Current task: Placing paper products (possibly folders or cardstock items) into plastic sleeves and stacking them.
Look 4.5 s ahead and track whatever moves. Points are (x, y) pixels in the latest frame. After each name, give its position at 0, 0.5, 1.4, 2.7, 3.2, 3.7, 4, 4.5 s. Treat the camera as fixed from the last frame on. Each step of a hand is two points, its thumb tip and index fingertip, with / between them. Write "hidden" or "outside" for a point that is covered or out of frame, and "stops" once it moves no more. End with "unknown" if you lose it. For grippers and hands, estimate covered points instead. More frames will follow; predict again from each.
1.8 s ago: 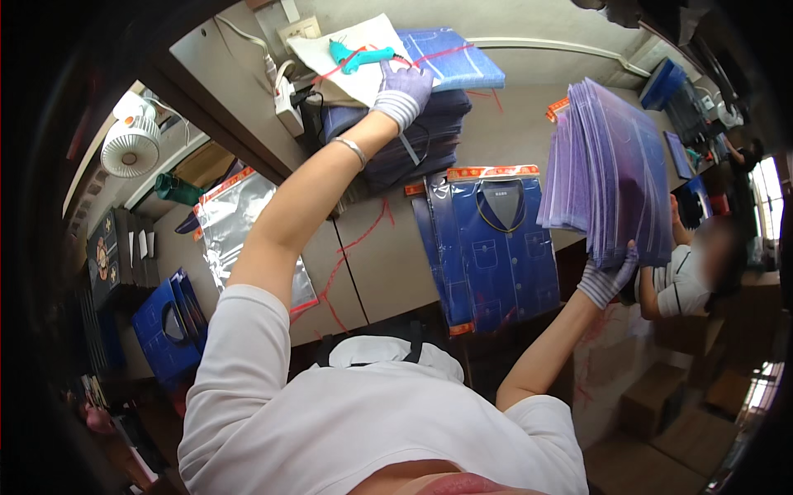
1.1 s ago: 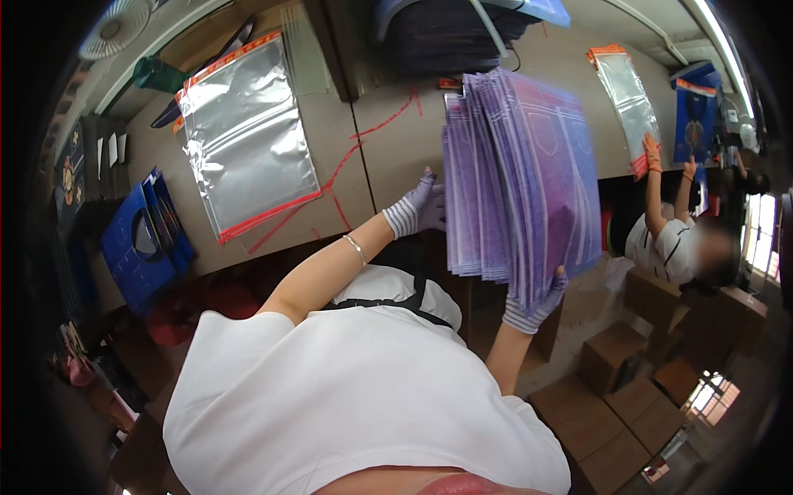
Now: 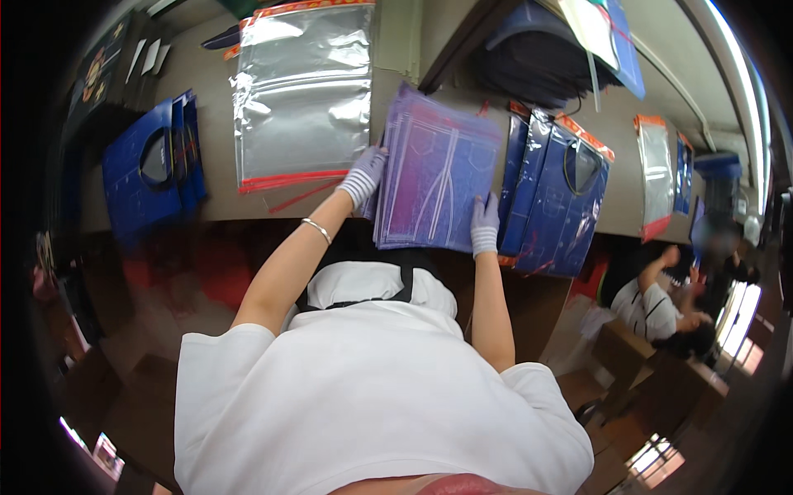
stack of purple paper trousers: (436, 173) (449, 158) (395, 166) stops
blue paper shirt: (143, 173) (143, 173) (148, 167) (117, 207) (283, 140) (412, 196) (417, 233) (378, 262)
clear plastic sleeve with orange header: (304, 97) (304, 97) (304, 97) (304, 97) (304, 97) (289, 114) (300, 111) (307, 107)
purple paper trousers: (444, 176) (464, 154) (440, 165) stops
left hand: (384, 150)/(382, 155) (414, 166)/(423, 170) (142, 145)/(139, 153) unknown
right hand: (479, 197)/(491, 191) (496, 189)/(510, 173) (412, 229)/(413, 220) (307, 248)/(296, 213) (412, 169)/(409, 154) (438, 303)/(448, 300) (423, 352)/(457, 346) (377, 352)/(400, 341)

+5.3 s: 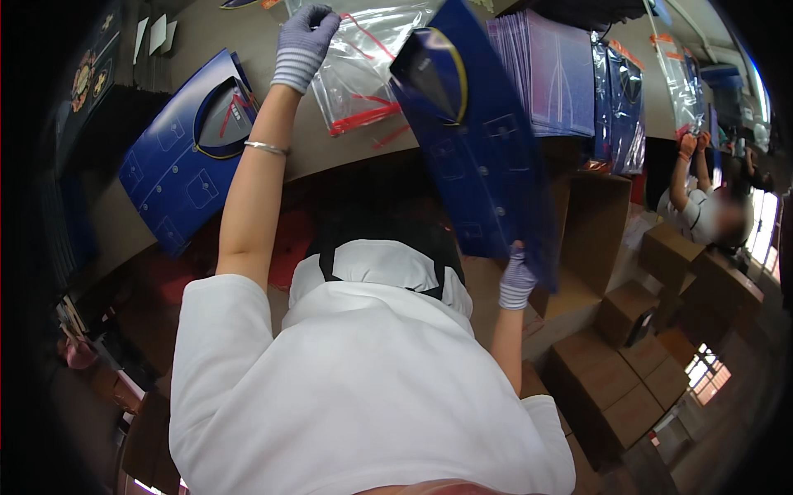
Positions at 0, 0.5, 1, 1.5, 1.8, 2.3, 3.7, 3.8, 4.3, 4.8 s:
blue paper shirt: (477, 148) (442, 195) (467, 163) (462, 163) (457, 163) (415, 129) (386, 129) (390, 131) (395, 128) (401, 132)
clear plastic sleeve with orange header: (365, 49) (375, 26) (370, 33) (375, 30) (373, 32) (383, 30) (371, 68) (377, 67) (388, 106) (399, 113)
left hand: (339, 20)/(334, 20) (371, 64)/(364, 57) (345, 99)/(334, 90) (332, 99)/(328, 95) (334, 104)/(330, 101) (336, 73)/(337, 75) (308, 107)/(297, 109) (307, 110)/(299, 111) (355, 205)/(355, 196) (342, 189)/(343, 181)
right hand: (520, 240)/(533, 230) (536, 234)/(533, 232) (530, 222)/(527, 220) (521, 227)/(517, 221) (507, 227)/(501, 226) (480, 171)/(476, 175) (445, 65)/(448, 60) (440, 62)/(444, 62) (473, 185)/(473, 178) (471, 190)/(474, 184)

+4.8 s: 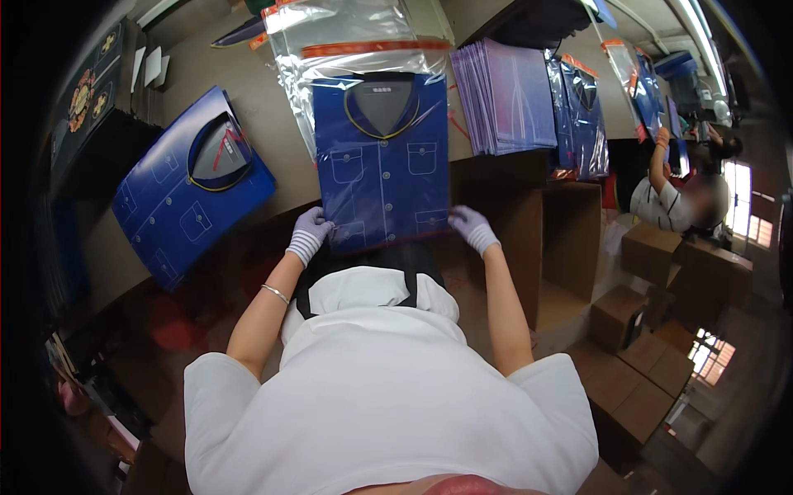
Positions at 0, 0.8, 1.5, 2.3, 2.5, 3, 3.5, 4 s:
blue paper shirt: (384, 163) (380, 170) (386, 166) (371, 114) (366, 98) (364, 102) (378, 84) (332, 95)
clear plastic sleeve with orange header: (382, 146) (378, 151) (384, 147) (368, 107) (363, 93) (359, 98) (375, 83) (337, 98)
purple paper trousers: (520, 97) (520, 97) (520, 97) (520, 97) (520, 97) (519, 110) (463, 191) (397, 156)
left hand: (332, 220)/(332, 213) (310, 142)/(304, 140) (315, 141)/(312, 140) (377, 200)/(382, 194) (366, 214)/(372, 213) (372, 169)/(373, 157) (400, 130)/(397, 128) (363, 137)/(363, 130)
right hand: (452, 213)/(454, 207) (446, 108)/(442, 101) (447, 97)/(445, 98) (457, 163)/(453, 134) (365, 168)/(362, 148) (525, 157)/(515, 170) (479, 264)/(475, 262) (433, 203)/(428, 207)

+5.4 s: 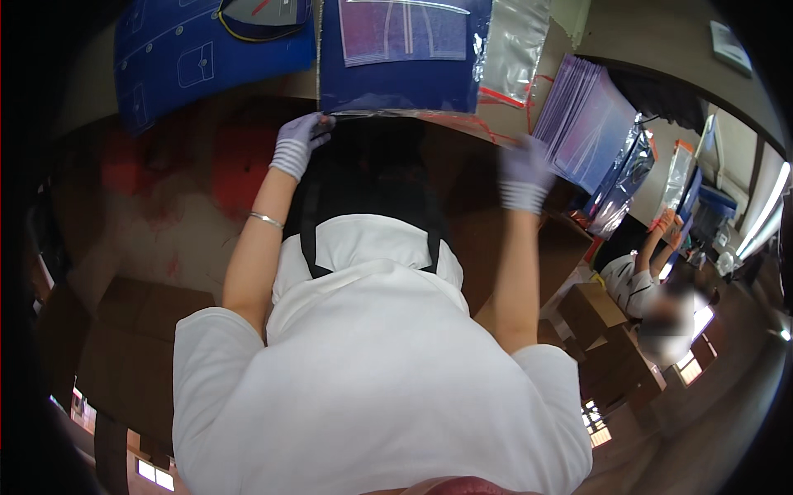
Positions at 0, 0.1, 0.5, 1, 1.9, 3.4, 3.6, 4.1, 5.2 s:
blue paper shirt: (399, 68) (401, 62) (402, 55) (456, 16) (644, 212) (630, 191) (630, 185) (630, 186) (643, 207)
clear plastic sleeve with orange header: (399, 52) (401, 50) (404, 39) (461, 6) (644, 212) (630, 192) (628, 187) (628, 188) (642, 208)
purple paper trousers: (404, 30) (405, 28) (404, 20) outside (634, 218) (620, 196) (618, 191) (626, 192) (633, 204)
blue paper shirt: (204, 47) (204, 47) (204, 47) (204, 47) (204, 47) (204, 47) (204, 47) (204, 47) (729, 322)
left hand: (317, 114)/(325, 115) (316, 110)/(328, 119) (308, 85)/(345, 82) (305, 72)/(326, 59) (590, 179)/(587, 174) (608, 180)/(594, 158) (613, 175)/(595, 154) (582, 152)/(583, 131) unknown
right hand: (513, 145)/(517, 143) (600, 224)/(601, 230) (422, 165)/(415, 156) (479, 34)/(495, 39) (648, 181)/(647, 178) (637, 204)/(631, 205) (638, 193)/(633, 194) (646, 199)/(645, 193) (400, 164)/(437, 116)

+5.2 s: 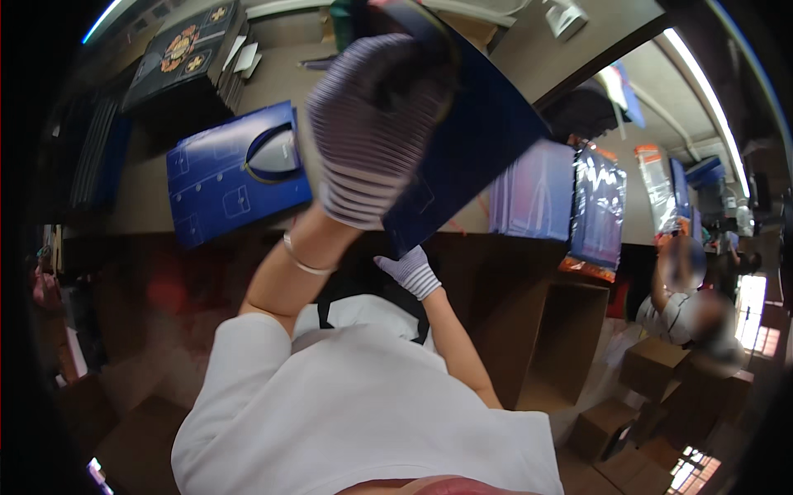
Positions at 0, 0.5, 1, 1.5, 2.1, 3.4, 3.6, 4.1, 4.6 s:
blue paper shirt: (465, 136) (551, 211) (518, 223) (522, 225) (465, 227) (450, 247) (448, 247) (441, 232) (417, 226)
clear plastic sleeve with orange header: (402, 129) (402, 129) (402, 129) (401, 145) (378, 130) (403, 129) (403, 120) (408, 116) (403, 121)
thin red plastic strip: hidden (447, 152) (434, 194) hidden hidden hidden hidden hidden hidden
left hand: (440, 85)/(427, 63) (534, 128)/(527, 116) (400, 210)/(400, 218) (389, 181)/(388, 178) (395, 161)/(390, 168) (361, 176)/(358, 167) (354, 175)/(354, 169) (369, 171)/(369, 175) (368, 164)/(366, 165)
right hand: (378, 263)/(395, 220) (486, 256)/(495, 243) (510, 289)/(522, 282) (532, 292)/(541, 287) (501, 316)/(508, 301) (493, 304)/(494, 302) (489, 306)/(491, 301) (467, 292)/(465, 290) (488, 193)/(490, 187)

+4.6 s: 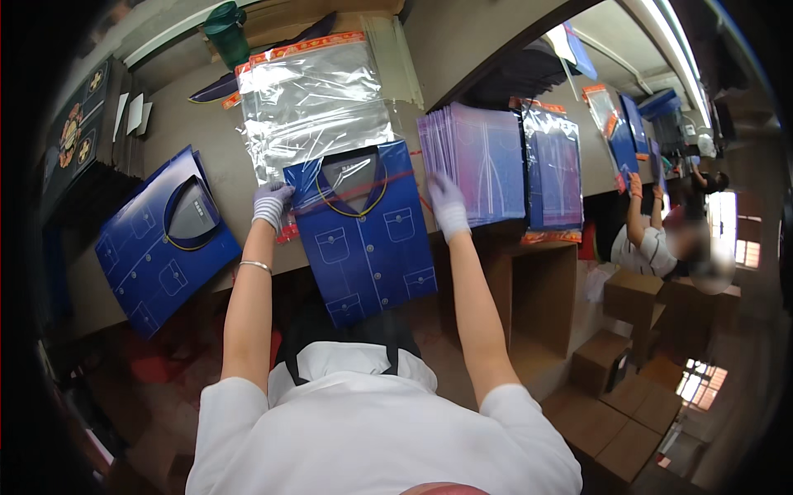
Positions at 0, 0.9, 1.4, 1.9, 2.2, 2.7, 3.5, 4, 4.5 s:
blue paper shirt: (363, 235) (372, 232) (377, 140) (346, 148) (338, 149) (355, 163) (349, 191) (342, 196) (341, 196)
clear plastic sleeve with orange header: (322, 124) (371, 224) (375, 133) (345, 143) (336, 145) (353, 161) (346, 189) (340, 194) (339, 195)
purple paper trousers: (487, 163) (487, 163) (487, 163) (493, 170) (509, 241) (364, 191) (348, 170) (344, 177) (342, 176)
thin red plastic strip: hidden hidden hidden hidden hidden hidden (383, 243) (368, 256) (377, 252)
left hand: (293, 186)/(292, 186) (328, 318)/(324, 318) (348, 335)/(351, 333) (361, 223)/(361, 214) (353, 203)/(353, 198) (366, 230)/(367, 222) (305, 269)/(318, 275) (298, 272)/(300, 268) (294, 267)/(299, 267)
right hand: (432, 186)/(433, 178) (433, 294)/(428, 292) (355, 255)/(347, 234) (481, 211)/(473, 238) (503, 301)/(499, 297) (379, 251)/(375, 245) (330, 277)/(327, 267) (332, 274)/(335, 270) (306, 278)/(305, 269)

